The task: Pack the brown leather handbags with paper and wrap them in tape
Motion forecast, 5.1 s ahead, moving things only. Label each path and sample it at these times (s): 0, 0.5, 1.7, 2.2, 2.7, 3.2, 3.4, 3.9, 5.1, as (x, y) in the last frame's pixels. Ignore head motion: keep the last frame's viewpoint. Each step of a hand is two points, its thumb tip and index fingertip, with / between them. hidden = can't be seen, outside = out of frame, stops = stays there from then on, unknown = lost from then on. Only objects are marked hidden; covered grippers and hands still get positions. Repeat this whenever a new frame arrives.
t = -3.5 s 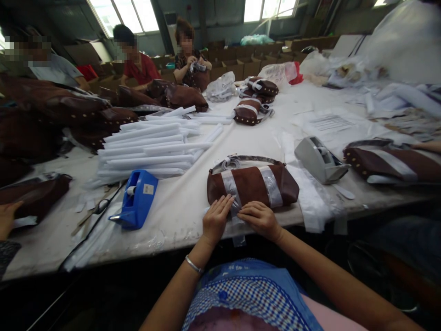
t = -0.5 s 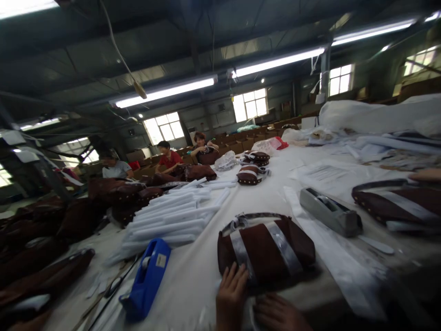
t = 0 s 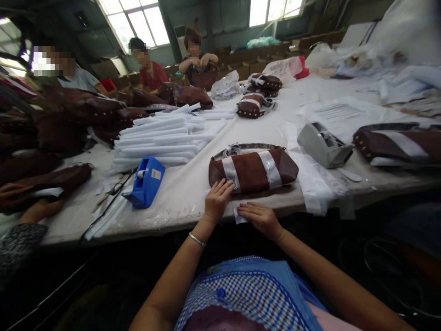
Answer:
right hand: (248, 214)/(237, 213) (245, 195)/(234, 195) (239, 172)/(238, 166) unknown

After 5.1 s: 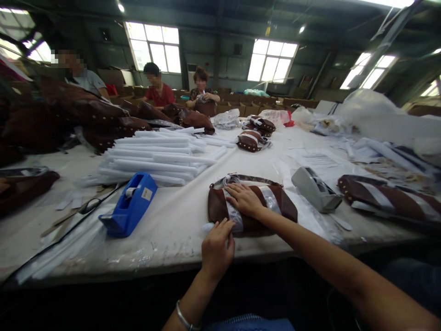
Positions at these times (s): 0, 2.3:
brown leather handbag with plastic bands: (252, 208) (291, 115)
left hand: (229, 234)/(236, 221) (209, 174)/(207, 176)

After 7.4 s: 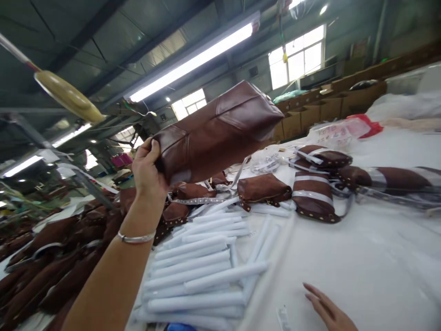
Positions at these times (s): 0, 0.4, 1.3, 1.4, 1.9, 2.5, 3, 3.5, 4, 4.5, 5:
brown leather handbag with studded strap: (217, 133) outside hidden outside outside hidden hidden outside outside outside hidden
left hand: (159, 138)/(155, 137) outside outside outside outside outside outside outside outside outside outside/(286, 326)
right hand: (311, 296)/(304, 287) outside unknown

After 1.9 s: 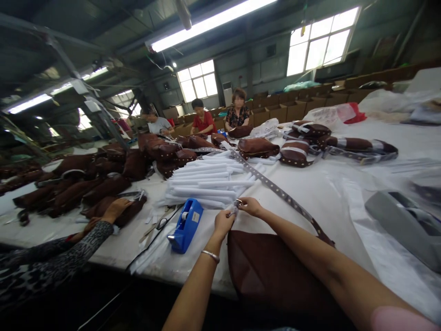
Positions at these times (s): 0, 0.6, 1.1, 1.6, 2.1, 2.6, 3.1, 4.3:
brown leather handbag with studded strap: (279, 274) (301, 286) (322, 317) (297, 297) (295, 290) (305, 297) (311, 303) (313, 302)
left hand: (237, 212)/(235, 214) (236, 226)/(241, 229) (246, 212)/(250, 219) (236, 223)/(233, 238) (257, 209)/(265, 206) (258, 196)/(257, 196) (258, 186)/(261, 181) unknown
right hand: (238, 207)/(236, 203) (243, 176)/(241, 176) (246, 180)/(242, 171) (291, 211)/(287, 207) (303, 224)/(294, 224) (336, 217)/(330, 205) (341, 217)/(335, 209) (309, 251)/(290, 233)

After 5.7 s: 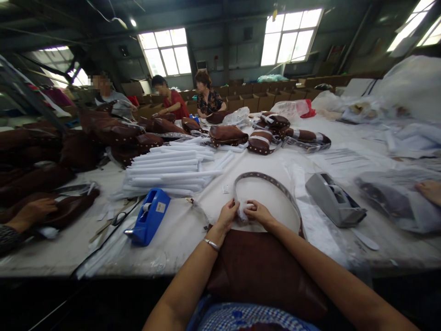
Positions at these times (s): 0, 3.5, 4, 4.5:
brown leather handbag with studded strap: (262, 267) hidden (237, 235) (258, 268)

